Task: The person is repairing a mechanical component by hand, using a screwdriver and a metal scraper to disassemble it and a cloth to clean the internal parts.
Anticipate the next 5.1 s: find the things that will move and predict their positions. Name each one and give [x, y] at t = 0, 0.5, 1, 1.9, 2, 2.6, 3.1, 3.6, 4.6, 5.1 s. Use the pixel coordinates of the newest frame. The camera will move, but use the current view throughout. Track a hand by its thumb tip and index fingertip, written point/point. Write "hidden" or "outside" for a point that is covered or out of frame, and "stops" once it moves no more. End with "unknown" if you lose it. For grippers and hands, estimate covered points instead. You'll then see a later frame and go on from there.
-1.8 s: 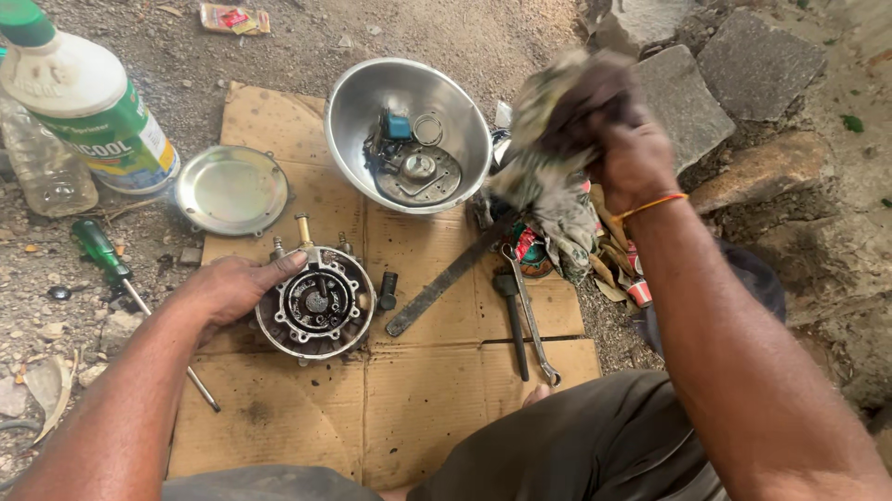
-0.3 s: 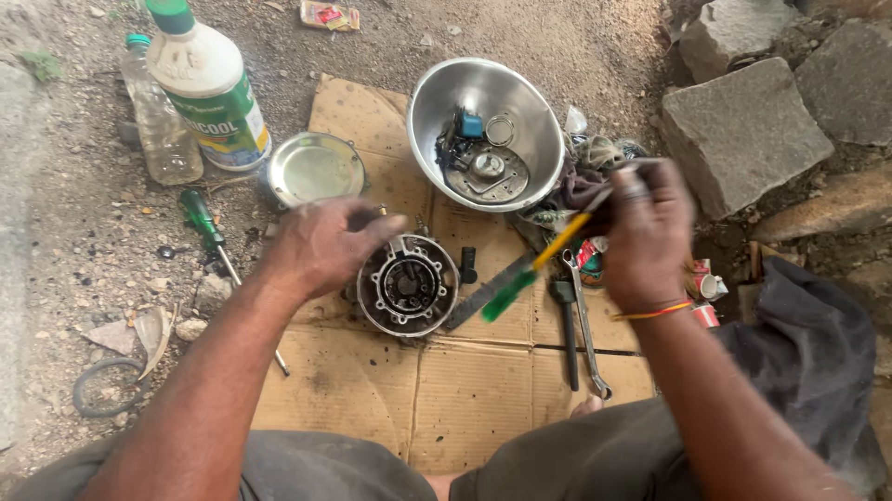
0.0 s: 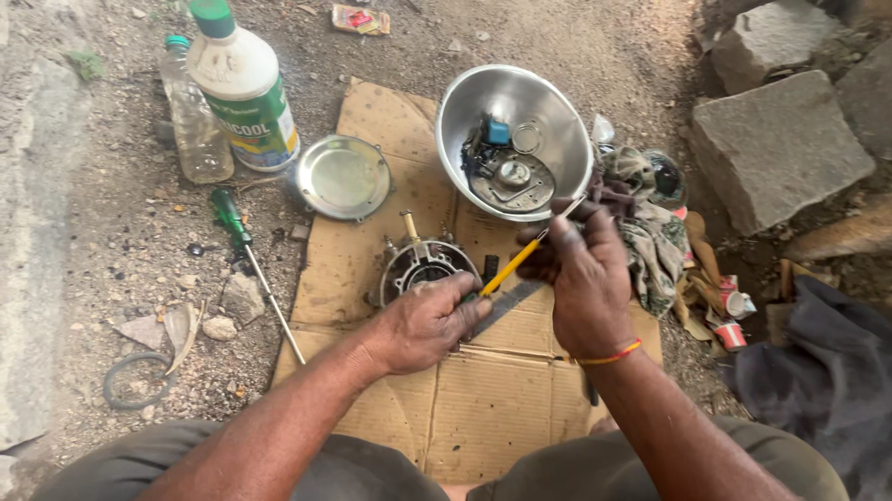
round metal housing with brass pipe: [428, 276] [428, 276] [432, 296] stops
screwdriver shaft with yellow sleeve: [513, 263] [691, 208] [528, 240] [494, 262] [489, 263] [478, 242] [484, 244] [505, 244] [469, 246] [507, 222]
green detachable screwdriver handle: [478, 310] [404, 312] [340, 313] hidden hidden hidden hidden hidden hidden hidden
left hand: [492, 305]/[475, 306] [393, 277]/[377, 265] [398, 252]/[375, 240] [418, 246]/[388, 265] [417, 244]/[391, 267] [419, 246]/[396, 267] [416, 244]/[394, 266] [416, 244]/[399, 267] [419, 244]/[396, 265] [418, 247]/[392, 261]
right hand: [563, 217]/[552, 212] [732, 179]/[718, 184] [506, 251]/[525, 227] [453, 269]/[455, 261] [451, 271]/[452, 261] [445, 254]/[448, 251] [446, 252]/[446, 248] [468, 241]/[465, 234] [442, 256]/[446, 252] [468, 236]/[469, 231]

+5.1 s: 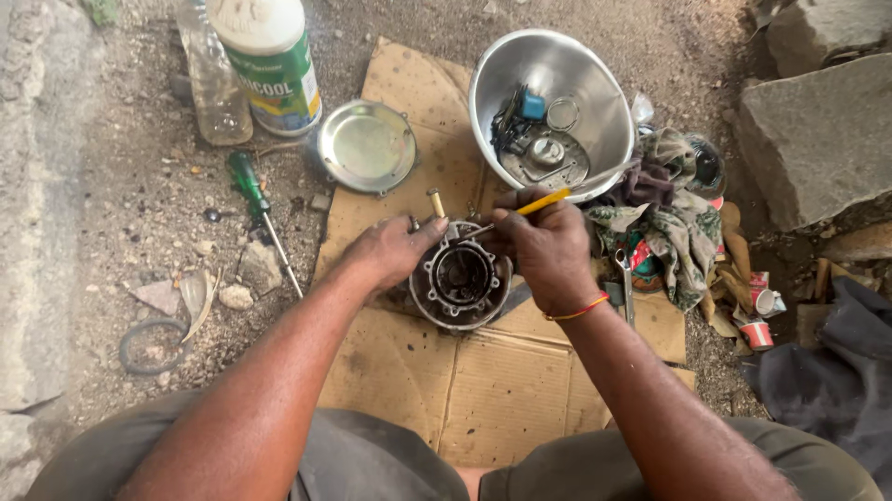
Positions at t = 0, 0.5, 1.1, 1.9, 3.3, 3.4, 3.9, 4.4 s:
round metal housing with brass pipe: [460, 277] [456, 276] [452, 282] [451, 277] [454, 268] [446, 262] [424, 241] [421, 237]
screwdriver shaft with yellow sleeve: [542, 202] [526, 211] [510, 218] [499, 220] [523, 249] [597, 231] [632, 283] [632, 283]
long flat metal scraper blade: [519, 295] [519, 295] [519, 295] [519, 295] [519, 295] [519, 295] [531, 299] [536, 289]
left hand: [442, 223]/[412, 237] [441, 221]/[414, 238] [442, 223]/[412, 234] [443, 217]/[414, 232] [447, 212]/[414, 220] [439, 207]/[404, 213] [424, 185]/[387, 192] [413, 178]/[394, 202]
right hand: [497, 215]/[497, 210] [490, 225]/[491, 223] [473, 232]/[479, 225] [466, 234]/[471, 230] [492, 260]/[492, 248] [547, 252]/[547, 241] [538, 304]/[524, 276] [515, 314]/[512, 303]

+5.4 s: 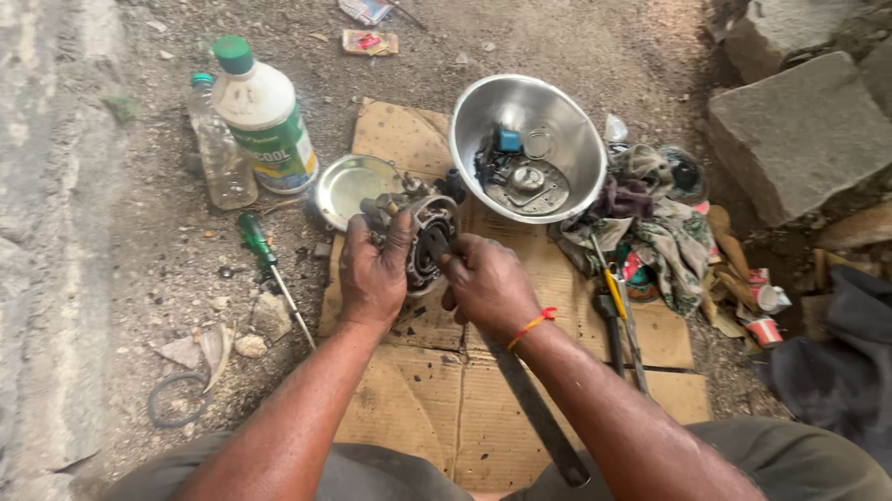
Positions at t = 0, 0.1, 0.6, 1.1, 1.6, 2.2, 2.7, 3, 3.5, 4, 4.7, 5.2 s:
round metal housing with brass pipe: [422, 242] [421, 241] [425, 240] [436, 241] [433, 240] [431, 255] [431, 267] [434, 270] stops
long flat metal scraper blade: [510, 366] [506, 364] [496, 380] [522, 367] [506, 332] [487, 290] [475, 299] [580, 311] [590, 296] [584, 284] hidden hidden
left hand: [402, 220]/[392, 219] [404, 221]/[393, 222] [409, 225]/[392, 229] [421, 235]/[403, 231] [421, 235]/[403, 226] [378, 212]/[388, 219] [398, 214]/[405, 230] [405, 216]/[411, 233] [409, 211]/[407, 238] [419, 219]/[416, 230] [412, 223]/[399, 227] [404, 226]/[404, 241]
right hand: [440, 255]/[441, 265] [438, 253]/[440, 264] [426, 256]/[422, 271] [423, 281]/[422, 277] [444, 292]/[444, 293] [477, 299]/[484, 280] [475, 311]/[474, 303] [471, 311]/[478, 307] [478, 302]/[482, 298] [471, 306]/[471, 302] [437, 311]/[443, 311] [440, 313]/[447, 314]

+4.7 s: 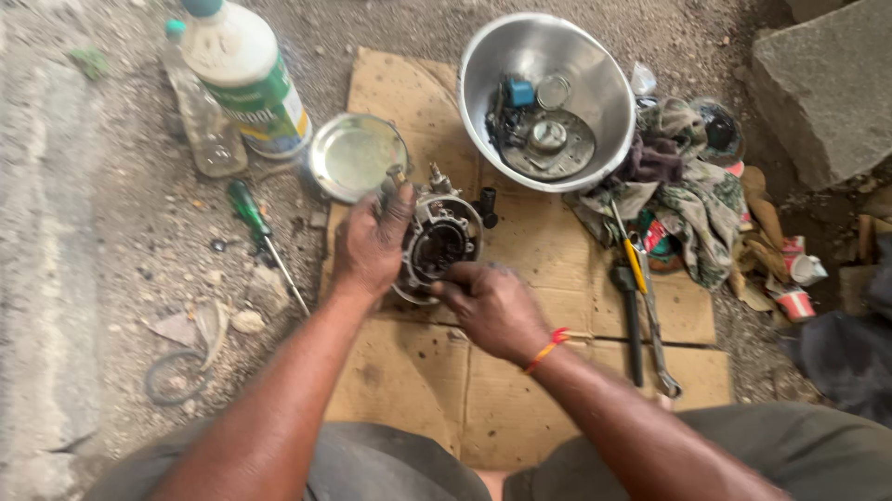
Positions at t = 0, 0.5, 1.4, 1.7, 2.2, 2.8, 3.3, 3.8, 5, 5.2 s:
round metal housing with brass pipe: [438, 245] [434, 243] [443, 221] [447, 220] [425, 250] [423, 247] [424, 251] [425, 252] [430, 250] [439, 244]
long flat metal scraper blade: hidden hidden [448, 236] [457, 238] [588, 276] [581, 259] [586, 255] [590, 266] [576, 321] [576, 324]
left hand: [405, 187]/[393, 192] [396, 191]/[400, 207] [413, 208]/[406, 210] [431, 208]/[413, 204] [422, 181]/[407, 210] [427, 177]/[392, 161] [431, 179]/[406, 163] [440, 187]/[412, 167] [456, 194]/[424, 174] [465, 210]/[432, 184]
right hand: [436, 284]/[443, 284] [439, 286]/[448, 287] [452, 247]/[449, 259] [460, 239]/[460, 249] [496, 246]/[495, 221] [463, 249]/[457, 229] [460, 252]/[455, 227] [471, 246]/[473, 236] [466, 261]/[464, 255] [454, 277]/[454, 277]

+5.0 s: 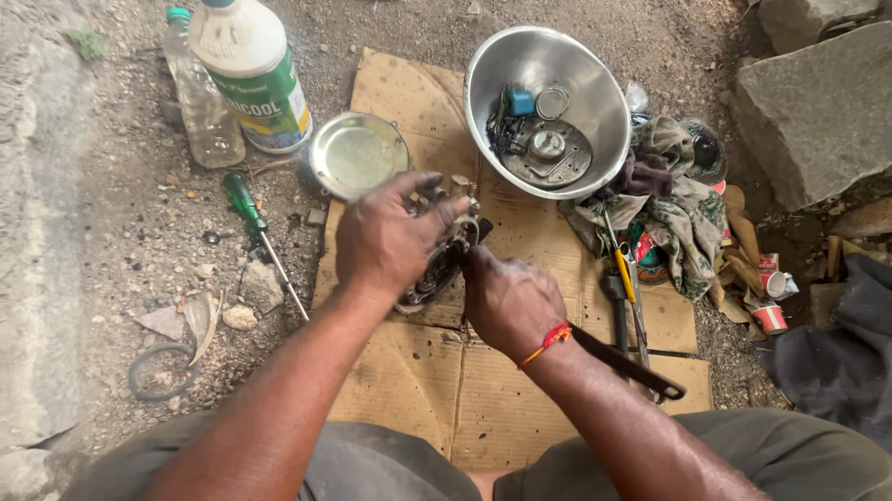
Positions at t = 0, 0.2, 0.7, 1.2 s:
left hand: [468, 206]/[435, 185] [477, 222]/[443, 195] [467, 212]/[431, 191] [435, 194]/[409, 184]
right hand: [470, 271]/[467, 265] [457, 286]/[456, 286] [470, 285]/[469, 280] [457, 290]/[463, 293]

